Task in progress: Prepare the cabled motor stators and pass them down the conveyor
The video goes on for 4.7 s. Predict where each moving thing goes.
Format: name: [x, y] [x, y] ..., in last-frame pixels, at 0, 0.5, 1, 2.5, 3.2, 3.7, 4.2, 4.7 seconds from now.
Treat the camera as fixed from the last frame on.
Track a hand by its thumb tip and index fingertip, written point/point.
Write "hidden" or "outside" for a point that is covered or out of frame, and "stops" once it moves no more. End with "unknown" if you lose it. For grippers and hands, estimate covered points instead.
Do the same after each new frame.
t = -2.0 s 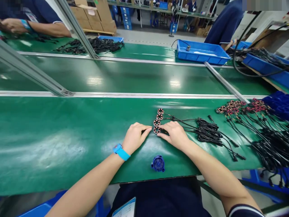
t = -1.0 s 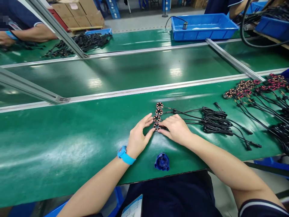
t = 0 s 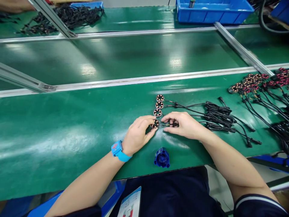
copper-wound stator with black cable: [155, 124] [157, 129] [160, 134] stops
copper-wound stator with black cable: [158, 113] [158, 113] [158, 113] [155, 118] [157, 124] stops
copper-wound stator with black cable: [159, 105] [159, 105] [159, 105] [159, 105] [159, 105] [159, 110] [161, 113] [162, 116]
left hand: [156, 128]/[155, 126] [159, 134]/[158, 128] [155, 119]/[154, 110] [157, 122]/[156, 119] [156, 122]/[155, 120] [161, 114]/[159, 111] [161, 116]/[162, 109] [161, 118]/[166, 115]
right hand: [165, 129]/[162, 123] [164, 124]/[163, 128] [165, 120]/[162, 111] [163, 123]/[161, 118] [171, 110]/[164, 109] [166, 114]/[161, 105] [167, 110]/[167, 112] [169, 104]/[164, 103]

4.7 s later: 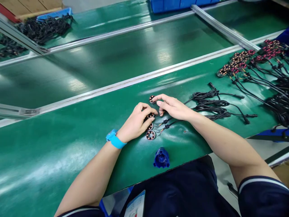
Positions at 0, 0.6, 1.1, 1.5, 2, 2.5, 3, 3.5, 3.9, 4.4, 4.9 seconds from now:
copper-wound stator with black cable: [153, 99] [153, 99] [144, 100] [147, 102] [144, 102] [148, 103] [147, 101] [148, 104] [147, 109] stops
left hand: [153, 118]/[157, 114] [150, 107]/[147, 96] [148, 104]/[148, 93] [149, 104]/[152, 97] [153, 105]/[152, 99] [153, 108]/[150, 106] [148, 105]/[149, 99] [152, 108]/[149, 107] [150, 116]/[147, 112] [144, 122]/[142, 118] [152, 113]/[149, 113]
right hand: [157, 102]/[152, 102] [161, 105]/[157, 97] [161, 106]/[153, 98] [161, 107]/[155, 99] [164, 97]/[157, 89] [167, 96]/[155, 94] [161, 106]/[156, 103] [163, 103]/[155, 94] [170, 95]/[165, 87] [175, 87]/[173, 82] [180, 82]/[180, 79]

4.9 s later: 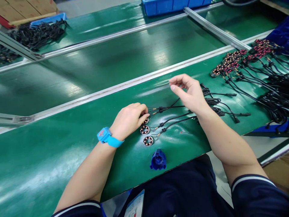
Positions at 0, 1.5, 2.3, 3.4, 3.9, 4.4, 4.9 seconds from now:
copper-wound stator with black cable: [149, 141] [149, 141] [149, 141] [149, 139] [150, 133] [147, 133] [136, 138]
copper-wound stator with black cable: [145, 121] [144, 119] [142, 115] stops
copper-wound stator with black cable: [144, 113] [141, 113] [141, 108] stops
round blue plastic housing: [158, 160] [158, 160] [158, 160] [158, 160] [158, 160] [140, 151] [145, 144]
left hand: [147, 115]/[145, 115] [141, 119]/[142, 117] [141, 118]/[142, 119] [148, 146]/[142, 151] [156, 164]/[154, 145] [140, 156]/[141, 143] [144, 154]/[139, 133]
right hand: [172, 84]/[172, 81] [200, 69]/[194, 65] [195, 71]/[190, 67] [194, 71]/[190, 70] [179, 83]/[178, 83] [154, 140]/[152, 129] [149, 139]/[138, 132]

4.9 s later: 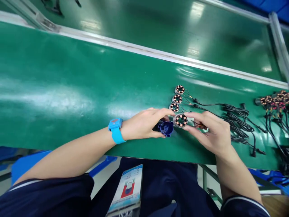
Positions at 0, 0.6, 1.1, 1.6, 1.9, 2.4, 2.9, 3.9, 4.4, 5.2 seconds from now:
copper-wound stator with black cable: [181, 121] [167, 131] [164, 131] [164, 132] [164, 134] [164, 138] [162, 137] [164, 132] [162, 133] [162, 125]
round blue plastic housing: [166, 128] [165, 131] [165, 132] [164, 132] [164, 133] [164, 137] [163, 136] [165, 133] [162, 133] [161, 125]
left hand: [164, 136]/[174, 116] [163, 137]/[174, 118] [160, 136]/[172, 120] [160, 137]/[172, 120] [159, 140]/[173, 121] [159, 143]/[172, 128] [159, 144]/[171, 129] [160, 137]/[169, 124] [159, 138]/[172, 126] [167, 136]/[169, 126]
right hand: [185, 127]/[183, 115] [178, 133]/[170, 125] [179, 135]/[174, 126] [173, 135]/[166, 135] [178, 135]/[168, 138] [178, 141]/[169, 141] [177, 142]/[167, 139] [168, 144]/[165, 131] [168, 140]/[162, 129] [184, 122]/[179, 117]

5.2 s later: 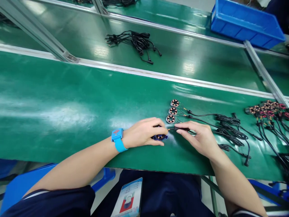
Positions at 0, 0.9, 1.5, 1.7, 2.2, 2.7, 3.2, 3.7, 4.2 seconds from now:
copper-wound stator with black cable: [159, 135] [158, 130] [156, 127] [156, 128] [158, 126] [157, 126] [155, 125] [151, 122] hidden
round blue plastic housing: [159, 135] [158, 130] [157, 128] [157, 128] [158, 125] [156, 124] [155, 125] [151, 122] [148, 120]
bundle of black cables: [138, 42] [138, 42] [138, 42] [138, 42] [138, 42] [138, 42] [138, 42] [177, 44] [181, 50]
left hand: [165, 145]/[166, 136] [169, 134]/[157, 128] [159, 134]/[157, 123] [159, 133]/[157, 124] [159, 132]/[162, 127] [156, 137]/[170, 125] [158, 138]/[171, 124] [160, 135]/[160, 132] [159, 130]/[159, 126]
right hand: [179, 131]/[175, 127] [168, 137]/[162, 132] [167, 135]/[159, 130] [165, 134]/[159, 129] [163, 133]/[160, 128] [164, 134]/[164, 126] [175, 123]/[177, 125] [169, 46]/[165, 40] [167, 51]/[168, 52]

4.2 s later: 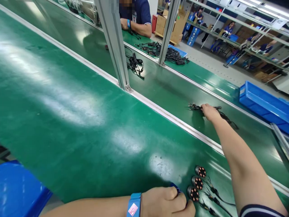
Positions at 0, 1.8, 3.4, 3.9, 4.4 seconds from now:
round blue plastic housing: [174, 189] hidden [178, 198] stops
bundle of black cables: [213, 113] [194, 69] stops
long aluminium bar: [282, 142] [282, 142] hidden hidden [227, 113]
left hand: outside/[187, 209] [190, 204]/[196, 202] [180, 163]/[180, 148] [182, 165]/[180, 149] [182, 168]/[180, 151]
right hand: [201, 109]/[201, 108] [197, 120]/[195, 117] unknown

